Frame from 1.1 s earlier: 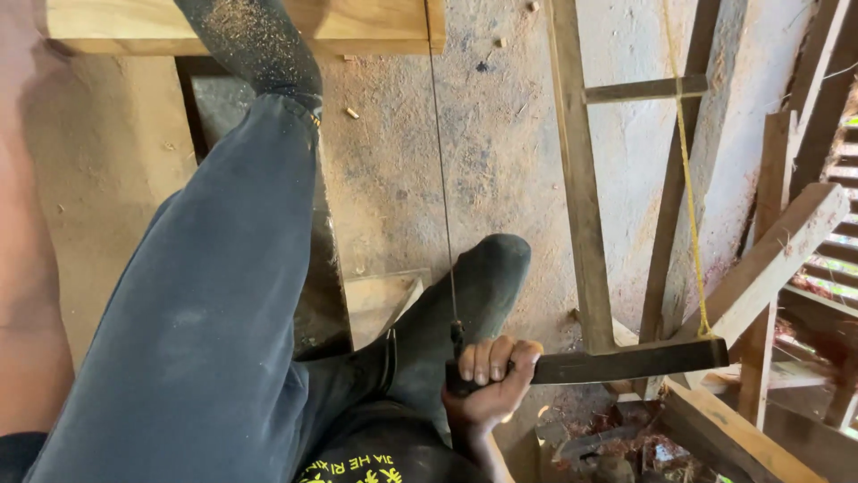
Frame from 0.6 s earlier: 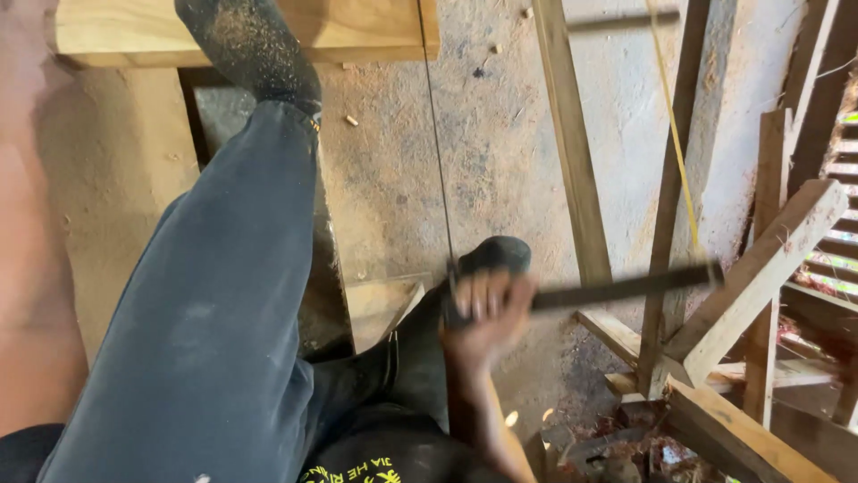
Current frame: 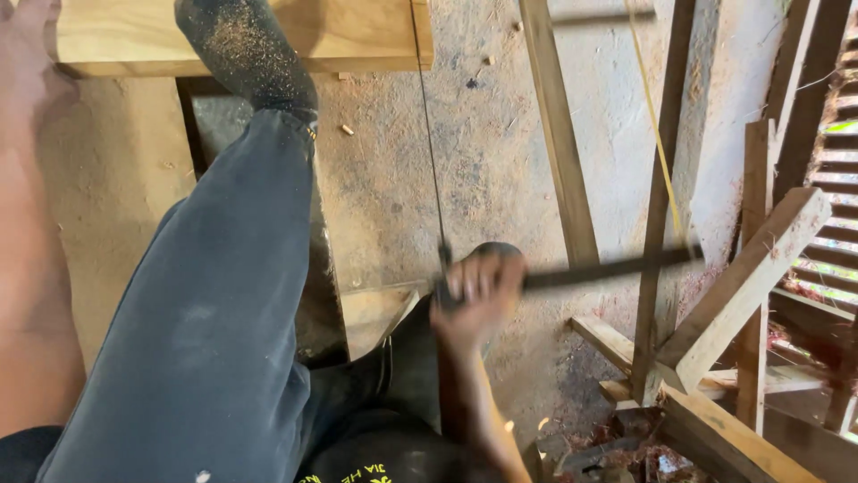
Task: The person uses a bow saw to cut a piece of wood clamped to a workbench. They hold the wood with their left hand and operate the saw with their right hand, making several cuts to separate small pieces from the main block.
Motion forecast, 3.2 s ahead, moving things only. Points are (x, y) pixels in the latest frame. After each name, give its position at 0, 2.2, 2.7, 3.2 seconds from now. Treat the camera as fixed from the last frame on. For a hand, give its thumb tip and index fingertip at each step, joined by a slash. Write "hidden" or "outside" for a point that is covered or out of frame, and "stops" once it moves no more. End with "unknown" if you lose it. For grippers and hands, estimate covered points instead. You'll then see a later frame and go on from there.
wooden bow saw: (566, 168) (581, 138) (561, 98) (574, 142)
right hand: (518, 255)/(494, 282) (526, 197)/(494, 223) (511, 143)/(483, 162) (535, 215)/(500, 237)

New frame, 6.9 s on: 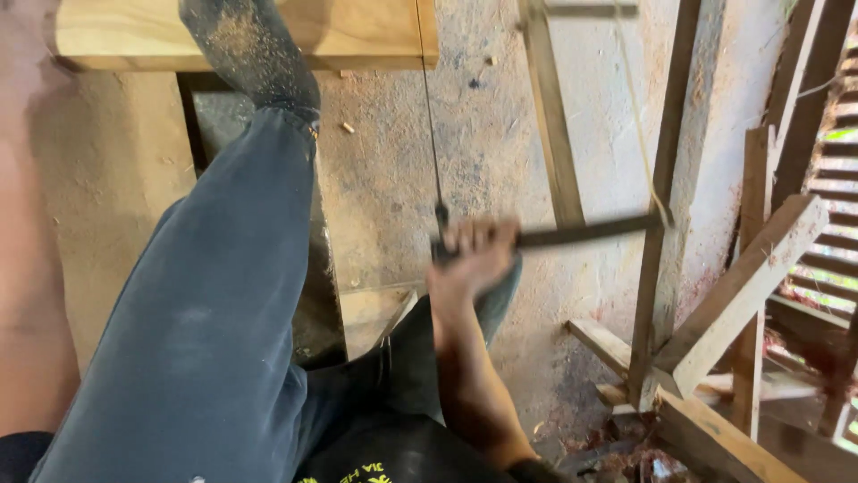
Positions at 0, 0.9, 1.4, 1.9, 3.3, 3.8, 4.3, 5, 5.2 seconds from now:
wooden bow saw: (556, 148) (570, 164) (575, 110) (552, 115) (578, 127) (574, 85) (572, 138) (571, 81) (583, 63)
right hand: (512, 220)/(486, 238) (524, 249)/(498, 279) (514, 178)/(489, 213) (505, 178)/(480, 203) (531, 193)/(503, 221) (519, 133)/(497, 157) (524, 220)/(498, 241) (524, 127)/(500, 150) (526, 97)/(506, 118)

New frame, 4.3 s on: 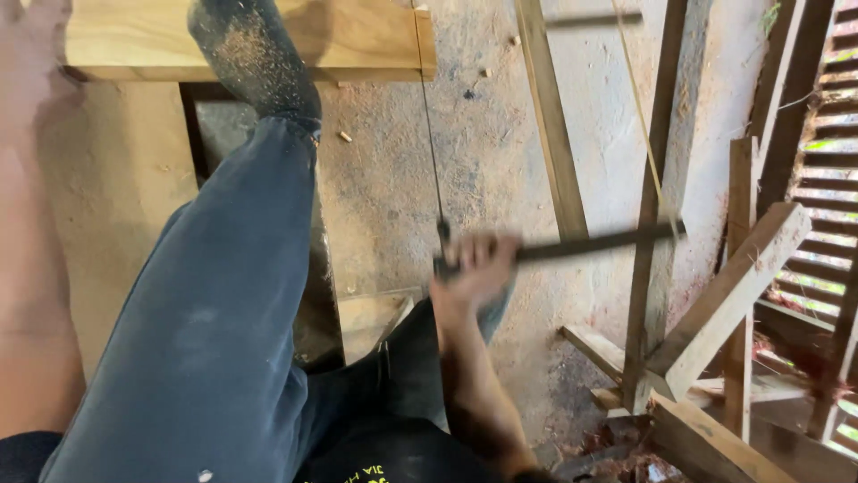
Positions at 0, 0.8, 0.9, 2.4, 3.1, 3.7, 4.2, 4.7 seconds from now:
wooden bow saw: (559, 154) (557, 101) (569, 84) (561, 119) (571, 121) (568, 122) (570, 143) (572, 209)
left hand: outside/(46, 1) (72, 78)/outside (57, 22)/outside (65, 91)/(63, 1) (59, 62)/outside (67, 97)/outside (80, 82)/outside (66, 55)/outside
right hand: (514, 233)/(488, 254) (512, 144)/(489, 166) (514, 116)/(495, 136) (523, 176)/(491, 202) (517, 177)/(490, 204) (514, 187)/(487, 216) (524, 204)/(495, 226) (531, 315)/(505, 344)

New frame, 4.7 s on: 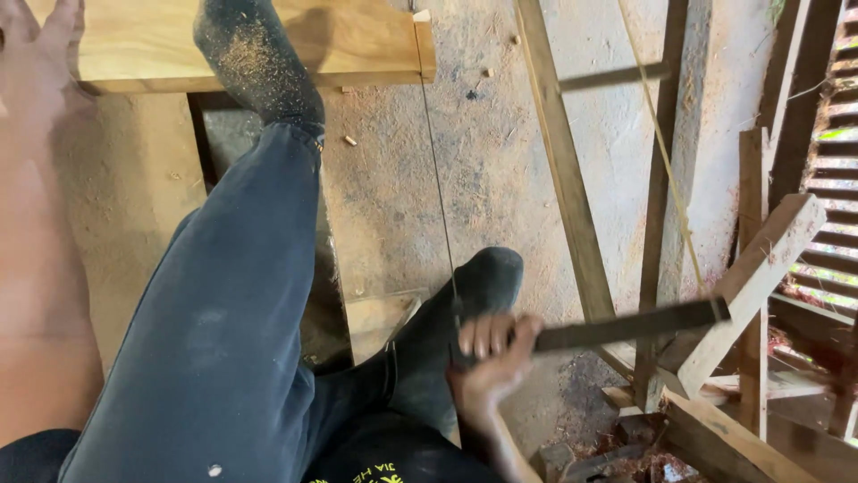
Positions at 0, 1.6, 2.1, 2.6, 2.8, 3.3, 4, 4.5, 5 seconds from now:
wooden bow saw: (574, 201) (561, 165) (561, 119) (551, 156) (565, 199) (572, 205) (640, 288) (579, 329) (573, 286)
large shaped wooden board: (214, 40) (209, 41) (206, 30) (203, 35) (200, 32) (204, 22) (251, 25) (257, 41) (241, 28)
left hand: (83, 65)/outside (85, 98)/outside (83, 98)/outside (74, 98)/outside (81, 101)/outside (80, 86)/outside (98, 107)/(64, 6) outside outside
right hand: (535, 308)/(509, 337) (522, 256)/(498, 286) (515, 190)/(487, 217) (514, 244)/(492, 272) (525, 312)/(507, 334) (531, 315)/(515, 330) (599, 371)/(591, 386) (552, 409)/(554, 423) (549, 354)/(547, 375)

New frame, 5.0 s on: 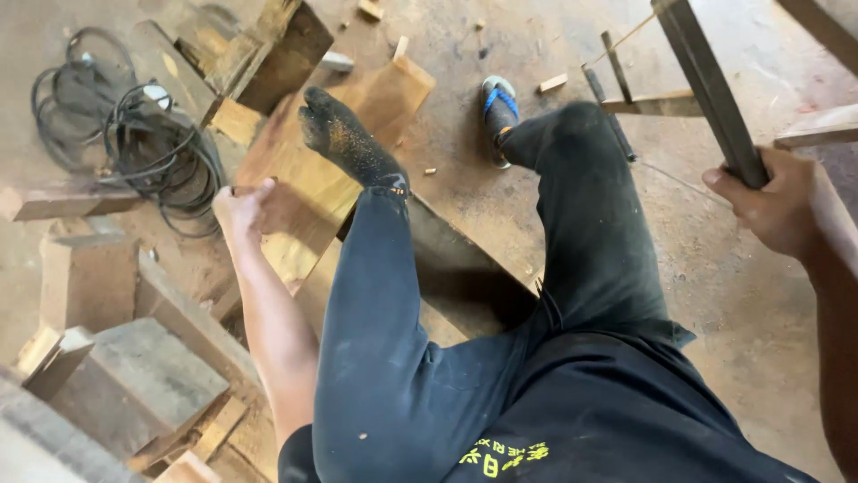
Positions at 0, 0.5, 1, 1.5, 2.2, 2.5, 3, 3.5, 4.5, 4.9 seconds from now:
wooden bow saw: (677, 103) (680, 103) (678, 100) (630, 77) outside outside outside outside outside outside
large shaped wooden board: (319, 168) (287, 135) (241, 96) (256, 113) (244, 121) (227, 134) (233, 123) stops
left hand: (267, 185)/(251, 189) (262, 174)/(226, 154) (209, 135)/(175, 128) (231, 131)/(190, 109) (214, 86)/(178, 71) outside outside/(271, 10) outside/(269, 11) outside (331, 36)/outside
right hand: (708, 176)/(725, 194) (697, 173)/(703, 176) (723, 177)/(713, 181) (691, 159)/(706, 168) (567, 107)/(561, 121) (526, 54)/(519, 88) (532, 57)/(522, 89) (579, 97)/(573, 127) outside/(434, 28) (521, 78)/(525, 109)

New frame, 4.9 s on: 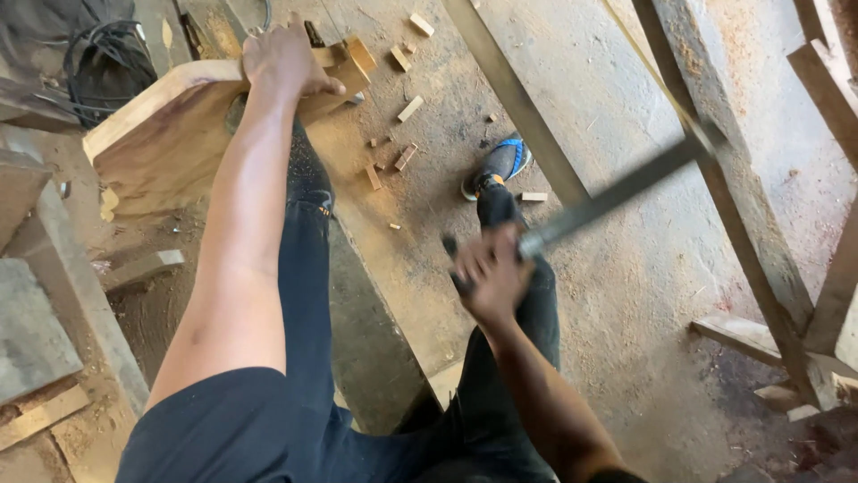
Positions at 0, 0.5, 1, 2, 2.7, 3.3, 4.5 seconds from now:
wooden bow saw: (536, 134) (513, 92) (556, 178) (501, 74) (500, 76) (515, 105) (514, 99)
right hand: (502, 234)/(496, 261) (479, 174)/(466, 206) (540, 306)/(534, 330) (451, 142)/(445, 171) (452, 143)/(444, 170) (480, 190)/(473, 218) (481, 195)/(476, 220)

